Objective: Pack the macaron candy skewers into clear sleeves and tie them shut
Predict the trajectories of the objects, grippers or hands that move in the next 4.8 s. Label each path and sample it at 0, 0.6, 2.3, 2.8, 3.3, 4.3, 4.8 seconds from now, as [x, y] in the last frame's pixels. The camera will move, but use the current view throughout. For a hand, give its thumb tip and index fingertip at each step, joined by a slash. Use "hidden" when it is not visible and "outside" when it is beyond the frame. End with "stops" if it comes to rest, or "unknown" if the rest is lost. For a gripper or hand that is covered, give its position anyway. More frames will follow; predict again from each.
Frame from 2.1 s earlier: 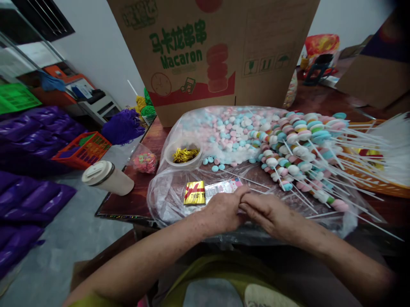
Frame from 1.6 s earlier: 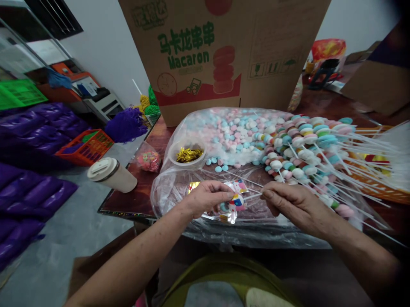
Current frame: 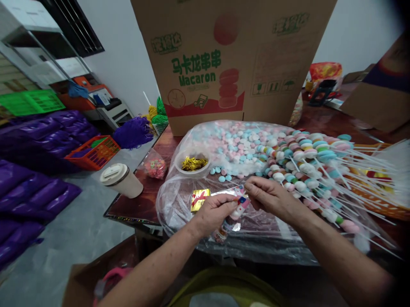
macaron candy skewer in a clear sleeve: [229, 221] [236, 207] hidden [169, 197] [174, 206] [233, 212] [224, 241]
gold twist tie: hidden hidden hidden hidden [197, 160] [229, 199] [236, 223]
left hand: [240, 201]/[241, 206] [233, 200]/[237, 206] [199, 213]/[203, 210] [172, 196]/[178, 201] [176, 186]/[180, 189] [232, 205]/[235, 213] [234, 223]/[234, 227]
right hand: [248, 184]/[250, 194] [233, 208]/[237, 219] [206, 211]/[210, 221] [194, 167]/[196, 164] [199, 160]/[200, 163] [232, 203]/[244, 222] [237, 230]/[230, 240]

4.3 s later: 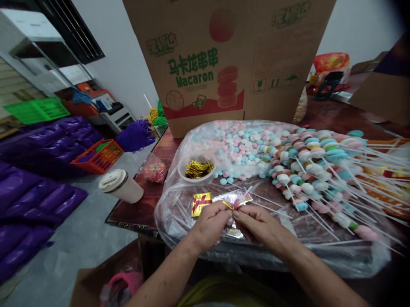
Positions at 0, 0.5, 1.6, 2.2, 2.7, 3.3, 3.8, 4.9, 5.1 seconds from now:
macaron candy skewer in a clear sleeve: [233, 220] [223, 255] [224, 194] hidden hidden hidden hidden hidden hidden
clear printed sleeve: hidden hidden hidden hidden [233, 197] [244, 203] [240, 210] [236, 198] [235, 199]
gold twist tie: [228, 206] [236, 234] hidden hidden hidden hidden hidden hidden hidden
left hand: [232, 213]/[235, 221] [233, 235]/[234, 238] [225, 215]/[234, 209] [278, 246]/[263, 251] [236, 189]/[235, 193] [252, 208]/[246, 213] [246, 214]/[240, 220] [228, 199]/[234, 200] [225, 200]/[231, 200]
right hand: [231, 211]/[245, 232] [237, 243]/[230, 253] [223, 221]/[230, 235] unknown

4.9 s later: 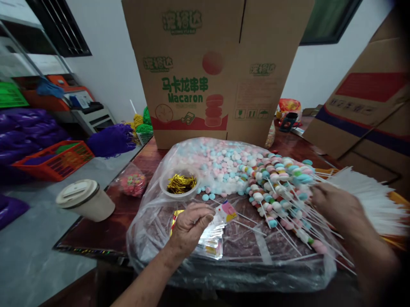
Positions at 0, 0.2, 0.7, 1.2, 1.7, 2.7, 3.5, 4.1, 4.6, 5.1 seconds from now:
clear printed sleeve: [219, 217] [218, 218] [215, 227] [228, 235] [230, 248] [226, 243] [223, 244] [221, 262] [211, 272] [215, 263]
macaron candy skewer: hidden [276, 190] [261, 240] [253, 240] [235, 248] [229, 242] [226, 245] [227, 260] [221, 269] [216, 262]
left hand: [211, 217]/[216, 219] [208, 219]/[215, 219] [210, 222]/[217, 223] [223, 227]/[225, 230] [253, 286]/[247, 249] [236, 254]/[232, 247] [231, 267]/[214, 252] [247, 299]/[236, 259] outside/[222, 290] [239, 299]/[229, 283]
right hand: [307, 188]/[310, 196] [309, 212]/[303, 204] [311, 253]/[291, 242] [303, 254]/[282, 250] [273, 249]/[256, 251] [262, 245]/[262, 254] [273, 251]/[277, 264] [252, 251]/[257, 262] [270, 250]/[276, 263] [250, 259]/[249, 269]

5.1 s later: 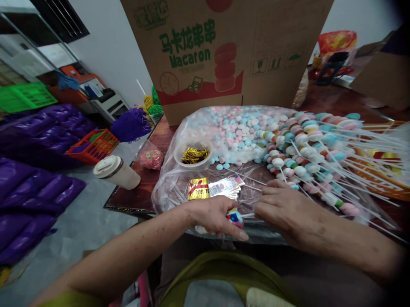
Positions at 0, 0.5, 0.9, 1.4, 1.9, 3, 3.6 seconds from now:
clear printed sleeve: [228, 218] [230, 212] [225, 211] [226, 210] [232, 204] [223, 198] [218, 219]
macaron candy skewer: [229, 217] [230, 212] [225, 211] [226, 210] [232, 204] [223, 198] [218, 219]
left hand: [250, 245]/[242, 234] [231, 228]/[231, 216] [242, 212]/[240, 214] [237, 201]/[234, 202] [240, 199]/[237, 203] [232, 195]/[232, 192] [235, 203]/[235, 208]
right hand: [263, 215]/[263, 223] [265, 205]/[272, 216] [252, 202]/[259, 212] [251, 195]/[258, 204] [250, 199]/[246, 204] [231, 193]/[233, 200] [230, 196]/[233, 201]

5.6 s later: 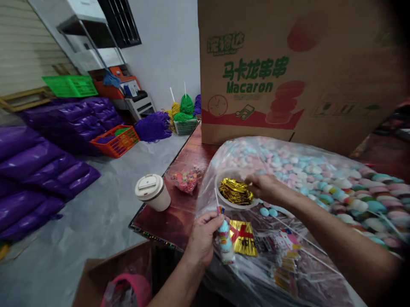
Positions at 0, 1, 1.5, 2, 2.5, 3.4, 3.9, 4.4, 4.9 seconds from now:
clear printed sleeve: [225, 240] outside outside [348, 266] [305, 299] outside outside [340, 295] [312, 275]
macaron candy skewer: [225, 238] [306, 306] outside [348, 266] [307, 296] outside outside [340, 291] [313, 279]
gold twist tie: hidden [303, 263] [312, 288] hidden hidden [330, 287] [337, 284] hidden hidden
left hand: [226, 217]/[226, 219] [312, 274]/[305, 288] [318, 299]/[311, 291] [327, 262]/[324, 256] [339, 271]/[320, 264] [368, 292]/[338, 280] [367, 290]/[337, 273] [343, 270]/[318, 249] [281, 240]/[337, 290]

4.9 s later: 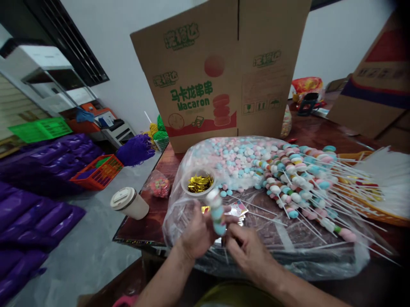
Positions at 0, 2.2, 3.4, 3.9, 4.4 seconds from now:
clear printed sleeve: hidden [232, 210] [242, 213] [243, 212] [237, 208]
left hand: [193, 195]/[225, 213] [229, 204]/[233, 204] [248, 218]/[245, 213] [244, 218]/[242, 221] [230, 212]/[234, 215]
right hand: [233, 223]/[237, 234] [250, 205]/[248, 193] [248, 211]/[251, 221] [249, 209]/[253, 219] [316, 175]/[322, 185]

